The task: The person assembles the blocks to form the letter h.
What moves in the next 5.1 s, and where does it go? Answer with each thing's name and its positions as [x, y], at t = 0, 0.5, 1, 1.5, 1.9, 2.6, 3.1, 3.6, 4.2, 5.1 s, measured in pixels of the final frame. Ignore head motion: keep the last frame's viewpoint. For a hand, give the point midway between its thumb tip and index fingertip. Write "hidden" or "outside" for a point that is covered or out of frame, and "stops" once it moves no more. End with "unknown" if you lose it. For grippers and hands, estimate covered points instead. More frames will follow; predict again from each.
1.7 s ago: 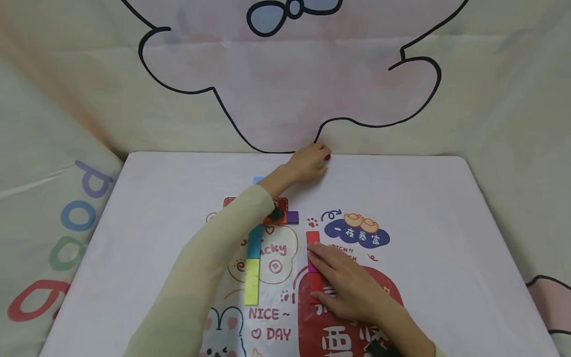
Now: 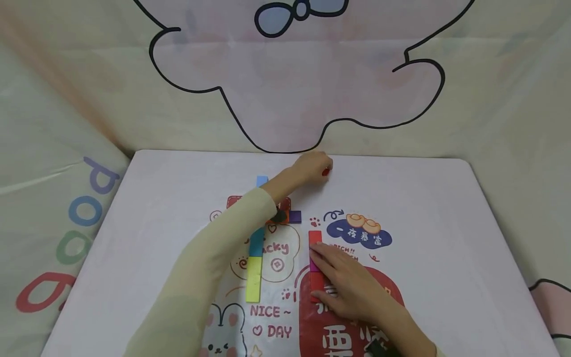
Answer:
small red cube block: [326, 172] [326, 189] [319, 205] [316, 214] [314, 217] [312, 220] [312, 224] stops
left hand: [333, 173] [337, 192] [330, 210] [325, 219] [323, 222] [320, 224] [319, 227] stops

